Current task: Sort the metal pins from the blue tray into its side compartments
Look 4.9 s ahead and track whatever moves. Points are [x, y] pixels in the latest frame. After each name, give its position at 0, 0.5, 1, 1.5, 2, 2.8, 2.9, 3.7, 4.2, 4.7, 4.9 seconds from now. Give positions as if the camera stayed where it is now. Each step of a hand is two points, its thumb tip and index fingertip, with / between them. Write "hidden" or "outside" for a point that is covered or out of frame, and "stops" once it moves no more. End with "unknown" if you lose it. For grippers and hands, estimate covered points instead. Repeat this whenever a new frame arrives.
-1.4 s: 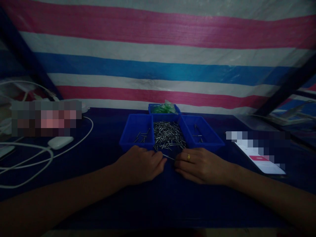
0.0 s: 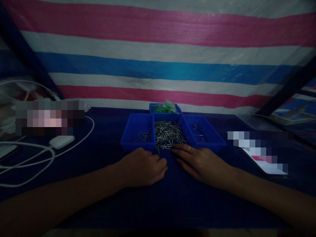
metal pin: hidden [173, 152] [173, 158] [170, 164] [169, 165] [169, 163] stops
right hand: [181, 160]/[171, 152] [181, 161]/[175, 158] [182, 166]/[176, 166] [182, 171]/[173, 169] [182, 174]/[171, 170] stops

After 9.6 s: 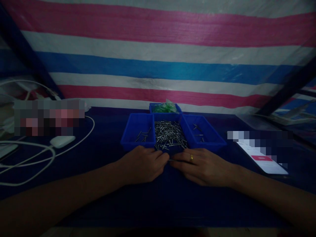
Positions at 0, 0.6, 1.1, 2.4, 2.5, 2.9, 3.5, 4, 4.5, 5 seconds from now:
metal pin: [170, 160] [170, 160] [171, 159] [171, 161] [171, 162] [172, 162] [174, 165] [173, 162] stops
left hand: [162, 163]/[161, 163] [163, 164]/[161, 162] [164, 163]/[164, 161] [165, 170]/[162, 167] [165, 170]/[163, 167] [164, 167]/[163, 165] stops
right hand: [183, 171]/[170, 164] [183, 171]/[170, 164] [182, 171]/[169, 163] [181, 171]/[173, 166] [181, 170]/[174, 167] [182, 170]/[174, 166] [178, 171]/[176, 168] [180, 165]/[177, 164] stops

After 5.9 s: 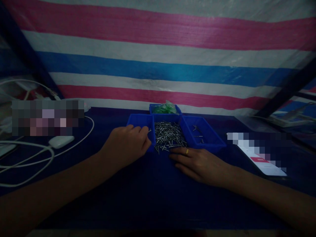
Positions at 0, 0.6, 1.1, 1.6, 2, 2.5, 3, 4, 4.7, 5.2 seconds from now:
metal pin: hidden hidden hidden hidden hidden [170, 152] [172, 158] [174, 165] [168, 159] [169, 160]
left hand: [146, 135]/[142, 138] [163, 166]/[163, 161] [165, 170]/[166, 164] [165, 169]/[167, 162] [165, 169]/[167, 162] [166, 170]/[166, 163] [167, 170]/[163, 166] [165, 167]/[162, 166] [165, 162]/[161, 162] [164, 161]/[161, 162]
right hand: [180, 166]/[170, 159] [180, 165]/[170, 156] [179, 164]/[169, 154] [179, 165]/[170, 155] [179, 164]/[171, 155] [181, 161]/[172, 155] [180, 164]/[176, 164] unknown

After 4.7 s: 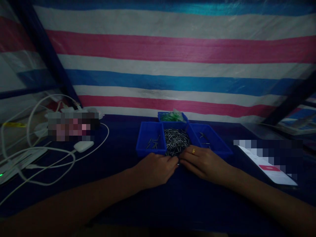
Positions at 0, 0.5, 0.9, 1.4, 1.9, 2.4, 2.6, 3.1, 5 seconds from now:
metal pin: [179, 164] [180, 165] [181, 165] [181, 172] [179, 165] stops
left hand: [176, 167]/[173, 167] [176, 166]/[173, 167] [180, 169]/[176, 168] [178, 173]/[177, 172] [177, 169]/[172, 168] [174, 167]/[171, 168] [174, 166]/[170, 167] [174, 166]/[170, 167] [172, 168]/[169, 169]
right hand: [185, 162]/[182, 161] [184, 169]/[184, 171] [184, 167]/[187, 169] [183, 171]/[187, 170] [185, 169]/[186, 169] [186, 165]/[188, 167] [186, 166]/[188, 167] [186, 166]/[181, 161] unknown

